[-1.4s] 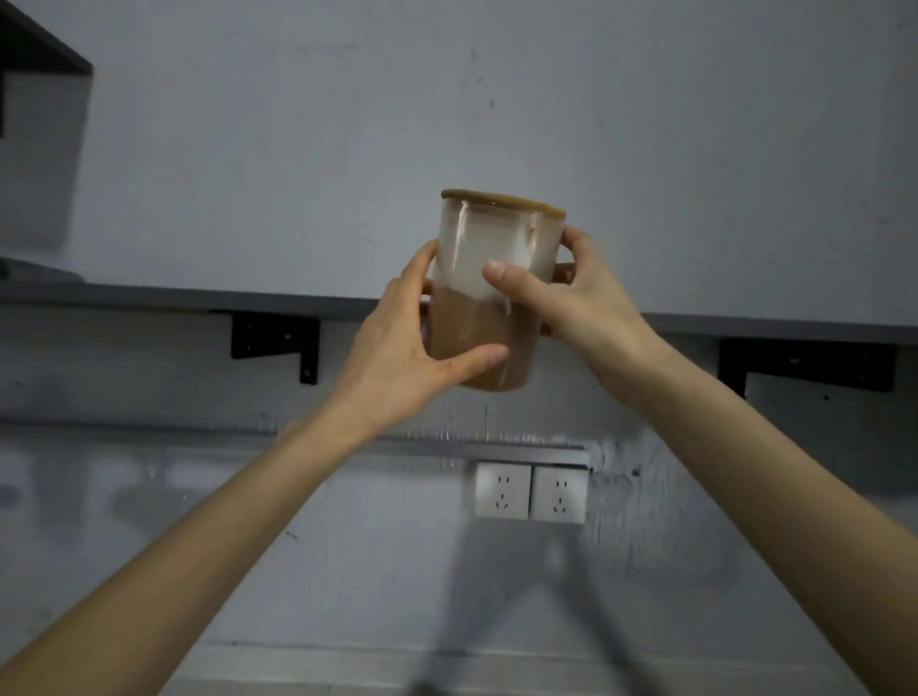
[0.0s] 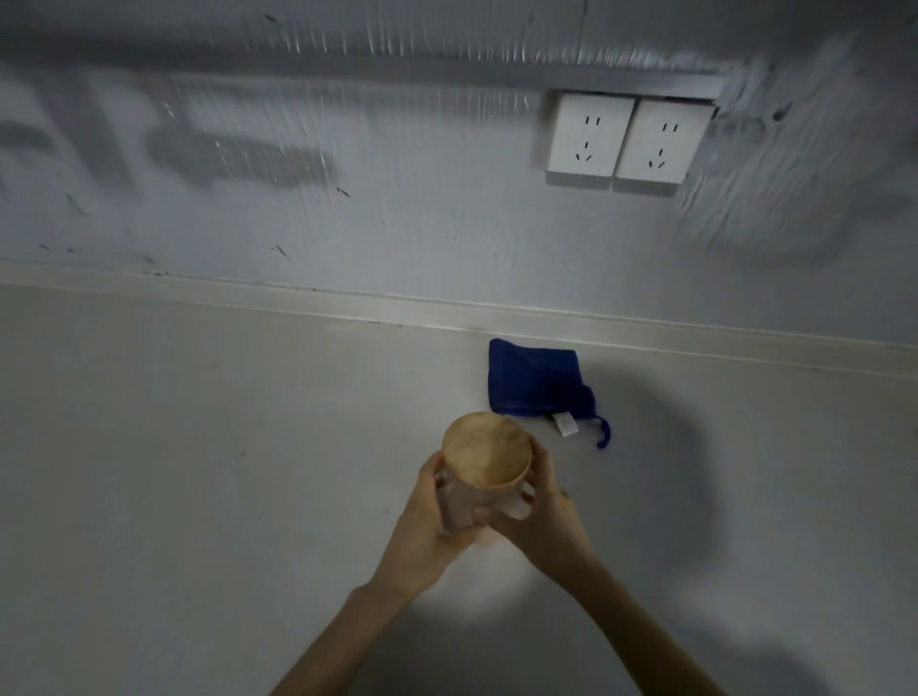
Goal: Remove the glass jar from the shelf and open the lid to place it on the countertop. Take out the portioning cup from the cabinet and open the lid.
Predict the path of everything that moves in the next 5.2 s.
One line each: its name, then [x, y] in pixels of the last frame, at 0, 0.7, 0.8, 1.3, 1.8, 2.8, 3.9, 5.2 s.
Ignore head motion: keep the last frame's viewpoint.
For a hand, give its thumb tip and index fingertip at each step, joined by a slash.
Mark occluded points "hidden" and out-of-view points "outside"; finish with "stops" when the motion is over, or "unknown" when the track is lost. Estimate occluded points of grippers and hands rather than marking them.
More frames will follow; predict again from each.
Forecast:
clear glass jar with brown powder: [482, 498] [476, 498] [475, 499] [483, 493] [488, 478] [486, 480] [492, 474] [492, 474]
round wooden lid: [486, 449] [479, 453] [480, 453] [485, 451] [557, 425] [593, 520] stops
left hand: [486, 520]/[455, 454] [524, 507]/[461, 435] [520, 508]/[460, 434] [516, 512]/[482, 431] [510, 520]/[486, 433] [505, 522]/[473, 435] [413, 624]/[423, 602] outside
right hand: [464, 518]/[513, 429] [463, 491]/[456, 409] [466, 490]/[459, 428] [500, 495]/[444, 420] [547, 462]/[564, 388] [575, 553]/[620, 503] [556, 670]/[577, 602] outside

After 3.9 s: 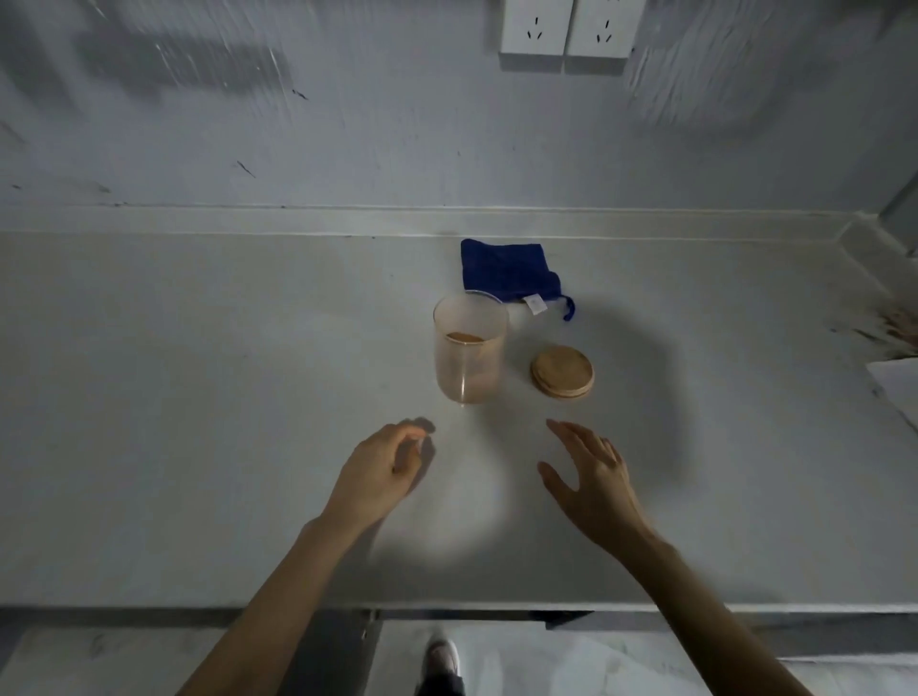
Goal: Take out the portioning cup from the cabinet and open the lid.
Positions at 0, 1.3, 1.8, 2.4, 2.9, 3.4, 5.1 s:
translucent plastic portioning cup: hidden [419, 611] [418, 585] [419, 593] outside outside [480, 419]
teal lid with red button: hidden [418, 582] [422, 554] [420, 556] outside outside [494, 369]
left hand: [419, 449]/[425, 437] [410, 695]/[388, 645] [435, 598]/[397, 562] [438, 592]/[414, 555] outside/[375, 689] outside [529, 417]/[501, 361]
right hand: [535, 463]/[549, 420] [484, 677]/[492, 629] [415, 582]/[435, 521] [407, 588]/[423, 525] outside/[381, 627] outside/[355, 638] [467, 393]/[493, 329]

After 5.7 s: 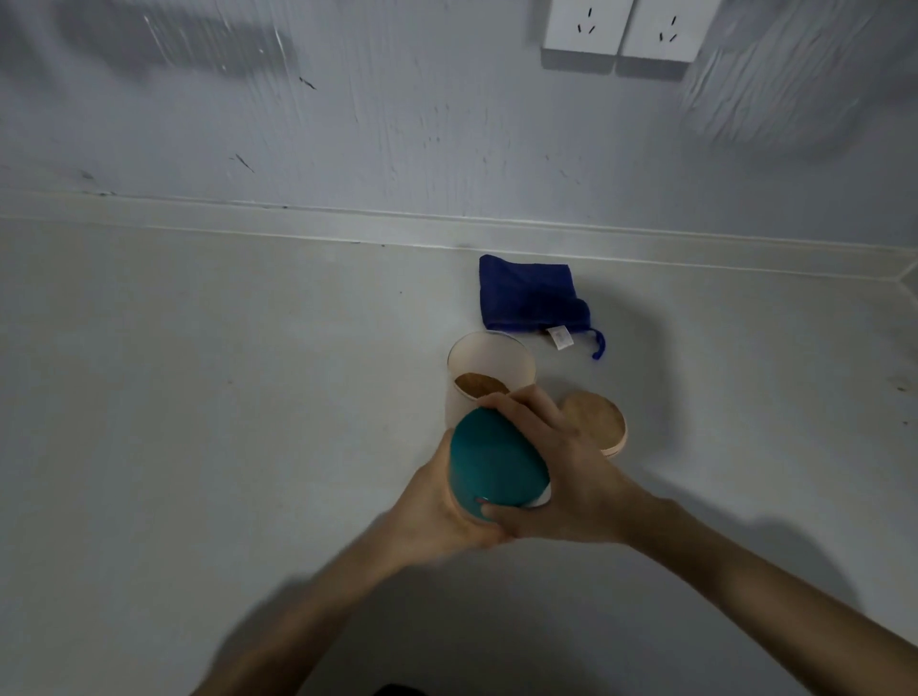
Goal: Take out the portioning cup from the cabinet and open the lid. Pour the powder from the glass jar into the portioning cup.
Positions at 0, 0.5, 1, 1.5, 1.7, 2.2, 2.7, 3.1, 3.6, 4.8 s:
translucent plastic portioning cup: [480, 517] [478, 502] [491, 525] [493, 541] [494, 544] [497, 533] [498, 577] [496, 570] [465, 493] [460, 484]
teal lid with red button: [498, 462] [500, 454] [502, 449] [521, 453] [523, 444] [520, 445] [535, 461] [576, 403] [598, 457] [591, 513]
left hand: [510, 538]/[492, 449] [531, 494]/[485, 424] [536, 522]/[510, 425] [541, 528]/[535, 427] [536, 517]/[538, 432] [551, 518]/[513, 428] [530, 547]/[537, 478] [513, 535]/[523, 486] [499, 528]/[478, 433] [489, 539]/[456, 436]
right hand: [477, 515]/[470, 399] [462, 487]/[506, 390] [483, 473]/[458, 379] [501, 455]/[462, 380] [503, 448]/[463, 387] [494, 443]/[491, 381] [533, 435]/[477, 399] [598, 399]/[532, 343] [592, 468]/[610, 409] [548, 537]/[597, 438]

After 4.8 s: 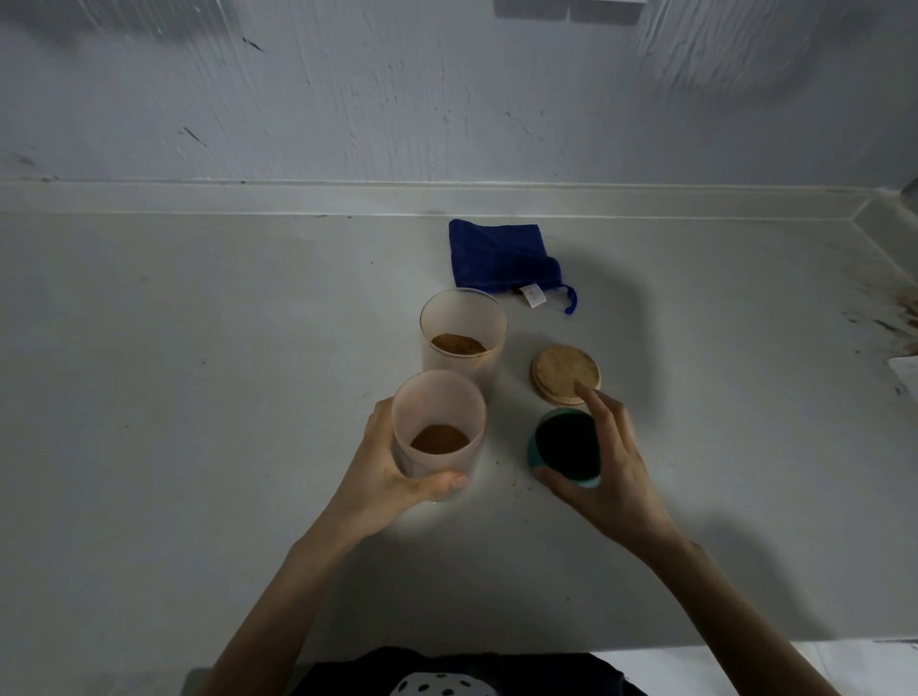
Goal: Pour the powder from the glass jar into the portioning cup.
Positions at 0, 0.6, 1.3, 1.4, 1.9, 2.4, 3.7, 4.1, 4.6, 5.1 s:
translucent plastic portioning cup: [439, 433] [507, 355] [548, 284] [547, 283] [543, 278] [542, 273] [529, 271] [512, 267] [511, 266] [533, 275]
left hand: [469, 481]/[433, 390] [478, 403]/[430, 309] [480, 367]/[442, 291] [480, 365]/[449, 294] [483, 362]/[451, 294] stops
right hand: [528, 478]/[570, 382] [485, 429]/[530, 315] [573, 335]/[555, 237] [572, 333]/[550, 235] [578, 304]/[533, 225] [582, 299]/[529, 228] [571, 281]/[515, 225] [553, 270]/[493, 229] [554, 271]/[493, 228] [560, 320]/[541, 221]

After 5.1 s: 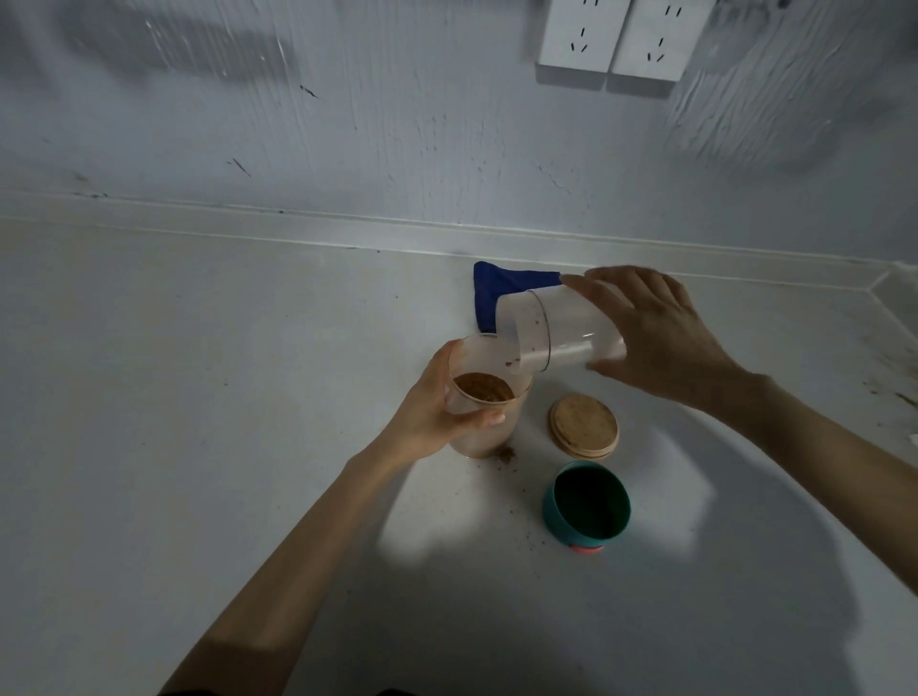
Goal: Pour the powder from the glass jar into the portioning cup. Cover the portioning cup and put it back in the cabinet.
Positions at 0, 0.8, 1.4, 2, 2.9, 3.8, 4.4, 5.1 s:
clear glass jar with brown powder: [486, 395] [481, 375] stops
translucent plastic portioning cup: [562, 327] [510, 451] [487, 506] [484, 495] [486, 491] [482, 498] [482, 511] [475, 519]
teal lid with red button: [587, 507] [587, 507] [587, 507] [587, 506] [565, 421] [522, 437] [507, 455] [506, 460]
left hand: [502, 412]/[483, 345] [490, 509]/[470, 439] [490, 555]/[476, 476] [490, 549]/[479, 466] [494, 542]/[481, 450] stops
right hand: [586, 373]/[573, 277] [461, 514]/[523, 427] [469, 565]/[524, 455] [575, 553]/[616, 463] [577, 451]/[570, 348] [510, 472]/[482, 372] [494, 499]/[476, 389] [492, 495]/[465, 402]

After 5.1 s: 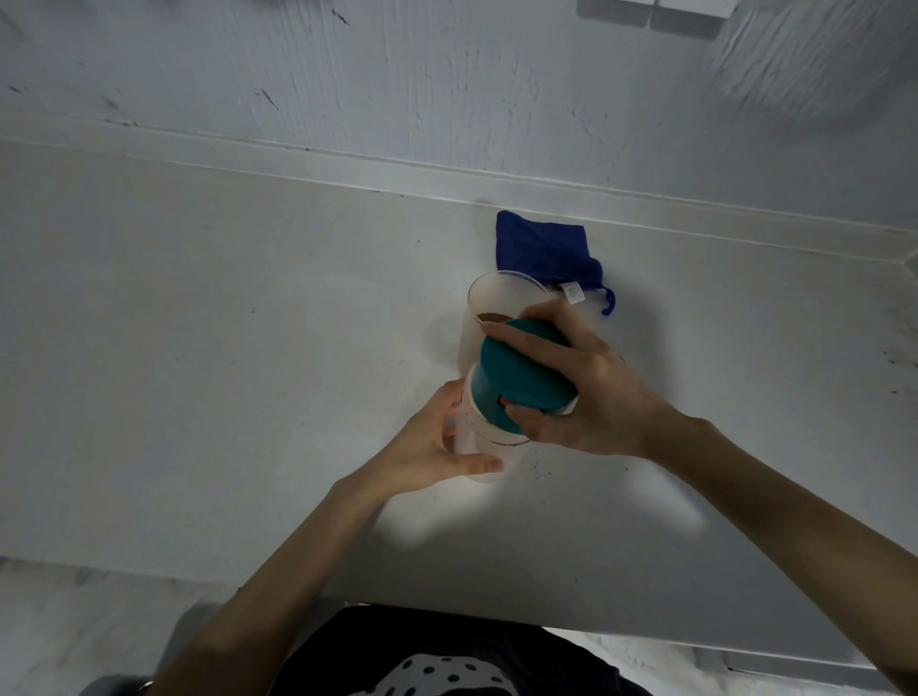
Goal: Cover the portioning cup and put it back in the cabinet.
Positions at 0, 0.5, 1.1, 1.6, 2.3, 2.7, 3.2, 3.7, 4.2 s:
translucent plastic portioning cup: [488, 441] [481, 444] [477, 446] [483, 455] [579, 686] outside outside [414, 634] [414, 578]
teal lid with red button: [524, 376] [510, 383] [505, 390] [515, 398] [609, 567] outside outside [426, 596] [418, 547]
left hand: [509, 461]/[494, 379] [520, 457]/[505, 372] [509, 464]/[497, 393] [515, 473]/[498, 402] [606, 650]/[575, 557] outside outside [437, 644]/[419, 592] [435, 579]/[414, 545]
right hand: [508, 406]/[488, 320] [497, 425]/[471, 343] [484, 419]/[478, 341] [487, 448]/[529, 375] [598, 643]/[630, 548] outside/[596, 695] outside/[474, 665] [413, 637]/[439, 564] [414, 577]/[432, 521]

